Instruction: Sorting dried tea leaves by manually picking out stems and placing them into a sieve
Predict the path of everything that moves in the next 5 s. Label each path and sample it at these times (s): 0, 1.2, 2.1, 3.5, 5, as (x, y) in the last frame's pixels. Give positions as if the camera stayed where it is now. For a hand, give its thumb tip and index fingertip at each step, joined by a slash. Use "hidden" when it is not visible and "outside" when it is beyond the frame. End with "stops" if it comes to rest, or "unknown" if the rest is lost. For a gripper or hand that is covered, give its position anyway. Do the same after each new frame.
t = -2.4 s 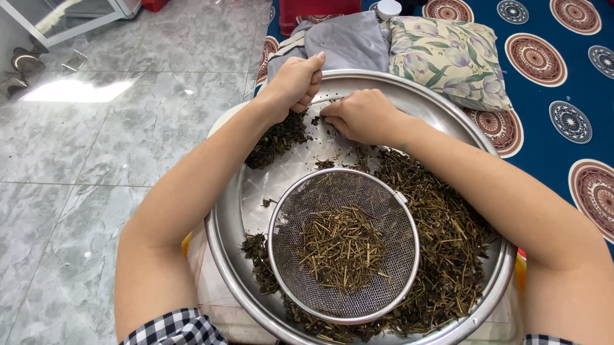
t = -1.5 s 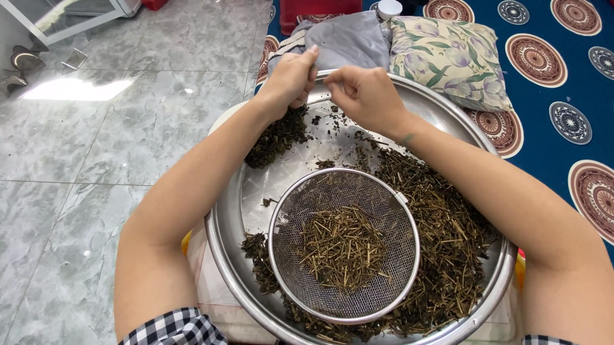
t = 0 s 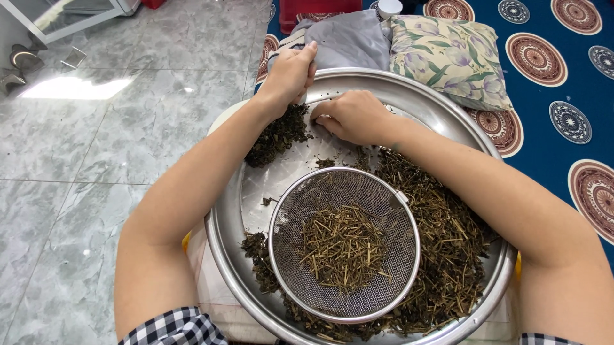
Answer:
left hand: (313, 41)/(310, 72) (349, 83)/(341, 91) (335, 78)/(338, 90) (311, 60)/(314, 68) (337, 59)/(340, 86)
right hand: (321, 121)/(313, 120) (347, 72)/(344, 75) (343, 75)/(343, 82) (338, 74)/(338, 79) (364, 110)/(362, 114)

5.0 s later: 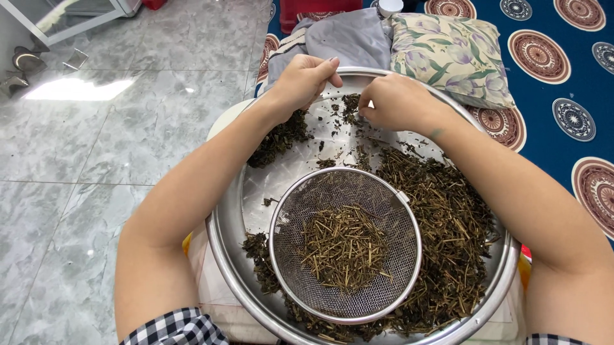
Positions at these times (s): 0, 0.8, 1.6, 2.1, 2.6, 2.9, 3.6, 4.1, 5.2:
left hand: (338, 59)/(340, 86) (344, 73)/(347, 93) (341, 77)/(345, 96) (343, 88)/(353, 95) (334, 98)/(338, 104) (333, 96)/(338, 102) (334, 102)/(346, 109) (341, 113)/(355, 122) (334, 50)/(333, 83)
right hand: (365, 110)/(362, 114) (352, 119)/(358, 120) (396, 47)/(402, 55) (384, 60)/(376, 55) (377, 103)/(371, 107) (373, 114)/(377, 119) (378, 104)/(369, 105) (368, 106)/(376, 106) (375, 103)/(372, 108)

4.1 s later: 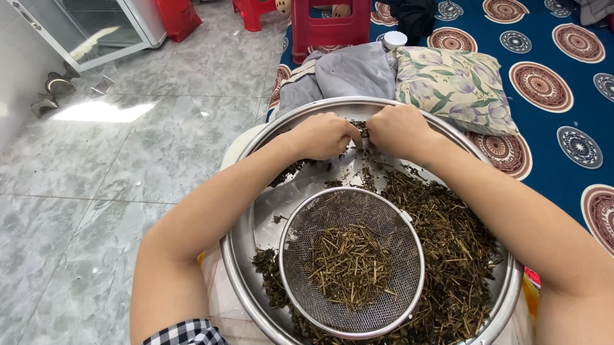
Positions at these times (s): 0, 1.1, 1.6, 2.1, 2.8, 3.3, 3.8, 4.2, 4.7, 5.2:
left hand: (348, 136)/(361, 144) (341, 81)/(341, 110) (341, 77)/(341, 109) (346, 88)/(343, 118) (338, 90)/(343, 116) (341, 92)/(345, 118) (335, 85)/(334, 110) (333, 83)/(327, 105) (335, 84)/(329, 106) (353, 95)/(347, 125)
right hand: (373, 130)/(380, 131) (379, 128)/(376, 132) (367, 136)/(373, 133) (357, 122)/(367, 118) (371, 136)/(375, 141) (367, 121)/(373, 124) (362, 116)/(352, 112) (361, 131)/(358, 129) (359, 133)/(359, 129) (344, 119)/(344, 115)

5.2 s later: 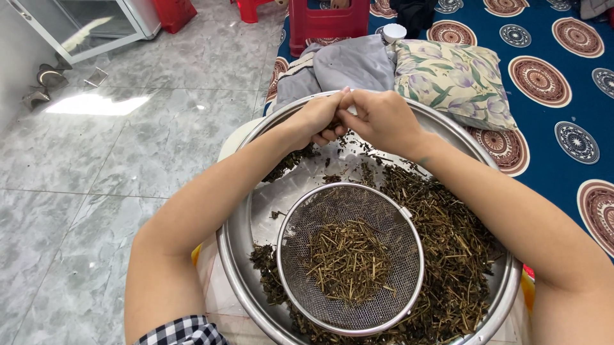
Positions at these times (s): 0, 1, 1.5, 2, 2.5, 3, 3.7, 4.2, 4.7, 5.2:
left hand: (352, 89)/(346, 119) (342, 87)/(330, 106) (346, 116)/(329, 120) (342, 116)/(326, 119) (350, 96)/(335, 121) (344, 82)/(334, 110) (342, 84)/(330, 111) (345, 88)/(340, 118) (343, 85)/(335, 112) (343, 86)/(333, 111)
right hand: (344, 113)/(343, 110) (368, 119)/(361, 119) (376, 121)/(372, 126) (368, 124)/(364, 121) (358, 115)/(367, 112) (357, 108)/(356, 105) (361, 126)/(363, 125) (351, 106)/(355, 102) (364, 123)/(363, 120) (358, 123)/(358, 123)

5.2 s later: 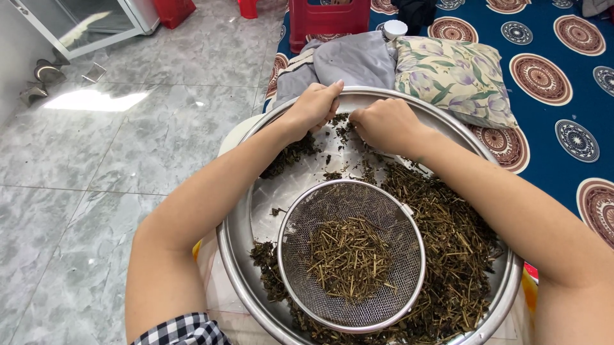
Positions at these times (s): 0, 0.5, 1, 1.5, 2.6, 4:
left hand: (344, 83)/(335, 108) (344, 83)/(335, 109) (347, 84)/(341, 112) (346, 78)/(326, 102) (334, 114)/(338, 118) (345, 102)/(340, 103)
right hand: (360, 120)/(359, 120) (360, 124)/(362, 127) (355, 105)/(356, 102) (360, 106)/(357, 106) (361, 120)/(355, 117) (387, 121)/(383, 125)

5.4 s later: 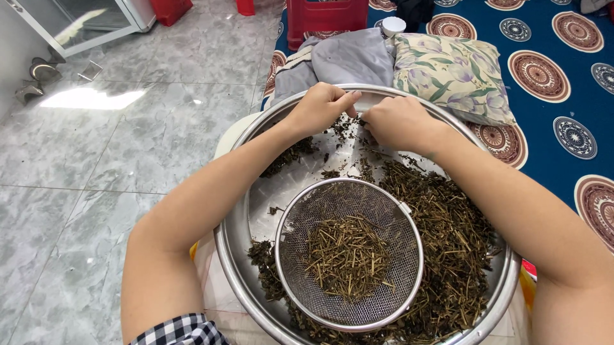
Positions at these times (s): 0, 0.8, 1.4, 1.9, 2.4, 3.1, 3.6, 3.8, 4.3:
left hand: (357, 97)/(357, 114) (356, 85)/(361, 121) (349, 73)/(331, 99) (409, 258)/(362, 268) (374, 254)/(377, 256) (306, 132)/(308, 129) (331, 144)/(329, 140) (341, 144)/(340, 138) (365, 161)/(367, 157)
right hand: (373, 125)/(375, 124) (352, 109)/(349, 106) (387, 153)/(391, 152) (386, 142)/(387, 141) (380, 142)/(383, 148) (384, 126)/(392, 128) (388, 142)/(393, 146) (386, 138)/(390, 138) (387, 137)/(391, 138)

